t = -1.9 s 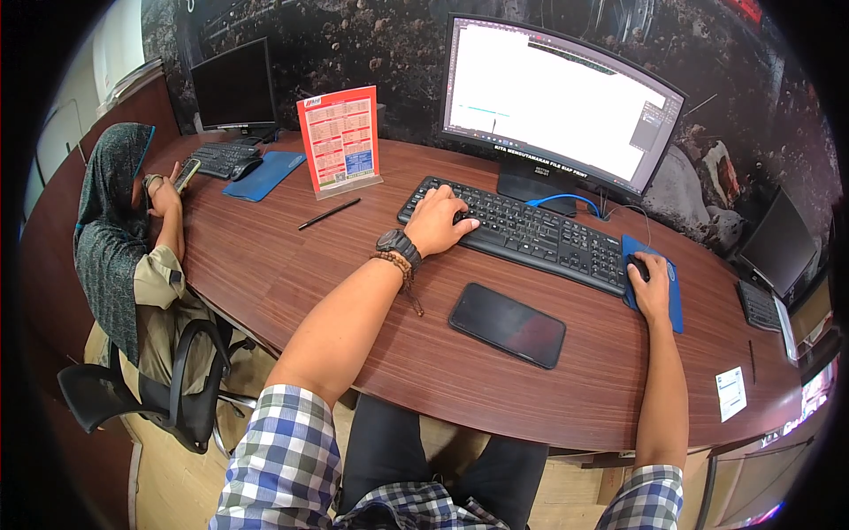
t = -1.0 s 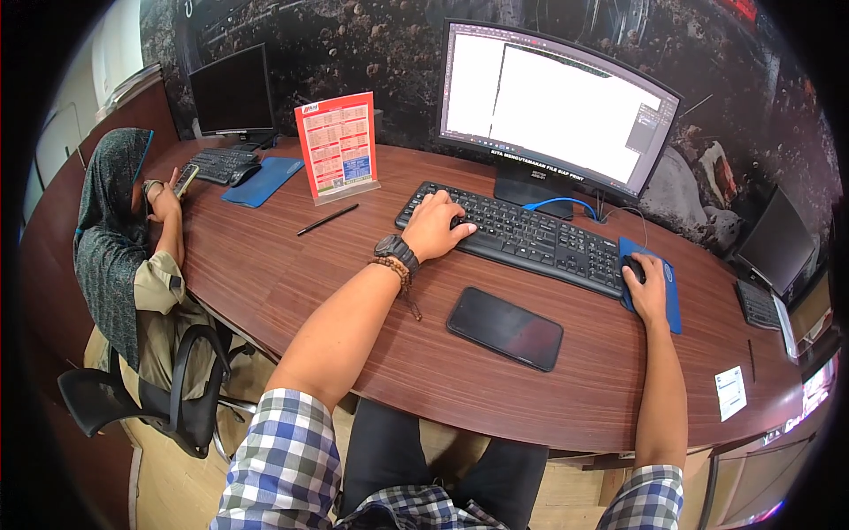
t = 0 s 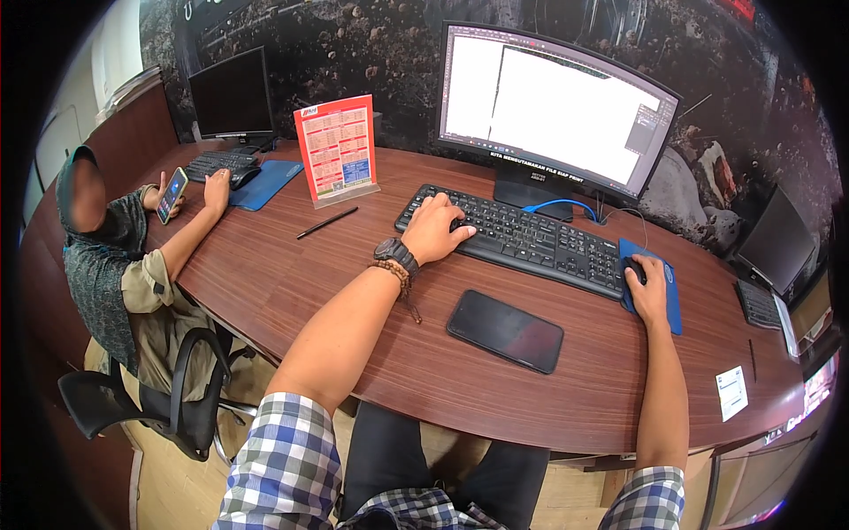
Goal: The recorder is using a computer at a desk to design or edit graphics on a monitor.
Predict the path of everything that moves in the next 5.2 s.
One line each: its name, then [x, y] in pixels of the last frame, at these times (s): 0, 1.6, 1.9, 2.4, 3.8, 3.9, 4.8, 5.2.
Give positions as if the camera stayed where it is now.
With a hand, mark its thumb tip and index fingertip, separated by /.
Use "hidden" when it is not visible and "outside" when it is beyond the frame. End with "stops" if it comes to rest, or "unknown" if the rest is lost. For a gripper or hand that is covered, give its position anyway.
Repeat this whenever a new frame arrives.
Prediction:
left hand: [471, 230]/[459, 218] [471, 231]/[459, 219] [471, 231]/[459, 220] [471, 231]/[460, 219] [472, 231]/[460, 219] [472, 230]/[460, 218] [457, 226]/[451, 216] [443, 216]/[439, 207]

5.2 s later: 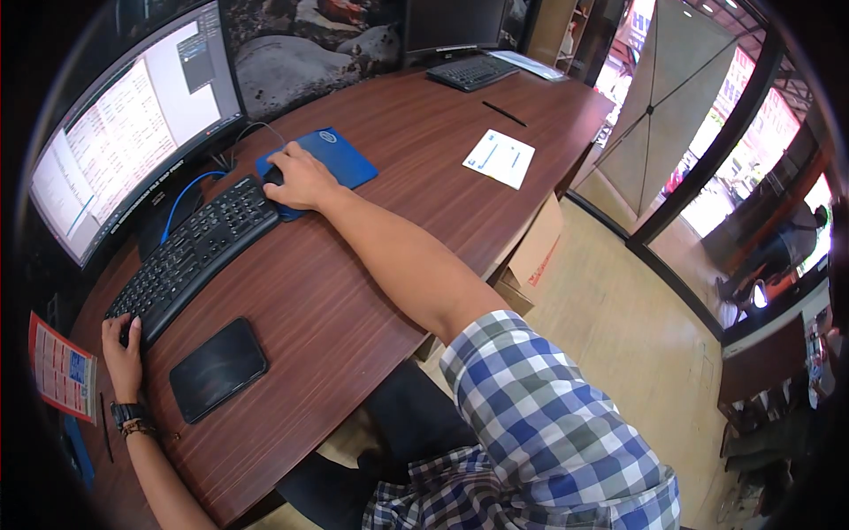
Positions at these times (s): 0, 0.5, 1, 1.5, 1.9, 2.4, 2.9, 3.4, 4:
black wired computer mouse: [276, 179] [269, 180] [281, 176] [294, 171] stops
left hand: [131, 323]/[126, 319] [123, 326]/[119, 321] [124, 322]/[120, 317] [151, 312]/[140, 309] stops

